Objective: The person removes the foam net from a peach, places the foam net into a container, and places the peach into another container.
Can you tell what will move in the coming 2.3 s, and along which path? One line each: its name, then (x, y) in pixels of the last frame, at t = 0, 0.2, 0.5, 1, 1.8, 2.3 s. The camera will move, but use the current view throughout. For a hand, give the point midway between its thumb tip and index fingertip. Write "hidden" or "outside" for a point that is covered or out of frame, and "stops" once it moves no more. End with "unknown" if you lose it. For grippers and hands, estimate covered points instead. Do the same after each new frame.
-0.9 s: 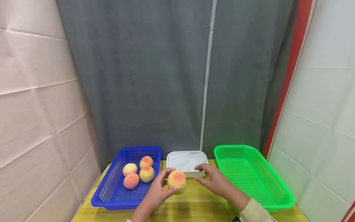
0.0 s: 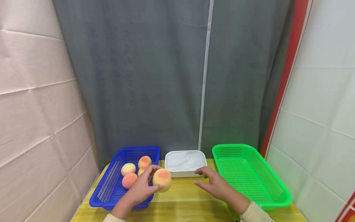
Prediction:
yellow-pink peach: (162, 180) (154, 178) (148, 177) (145, 171) (145, 175) hidden
left hand: (163, 179) (155, 176) (149, 174) (145, 169) (146, 176) unknown
right hand: (195, 180) (195, 180) (194, 182) (194, 185) (195, 187) unknown

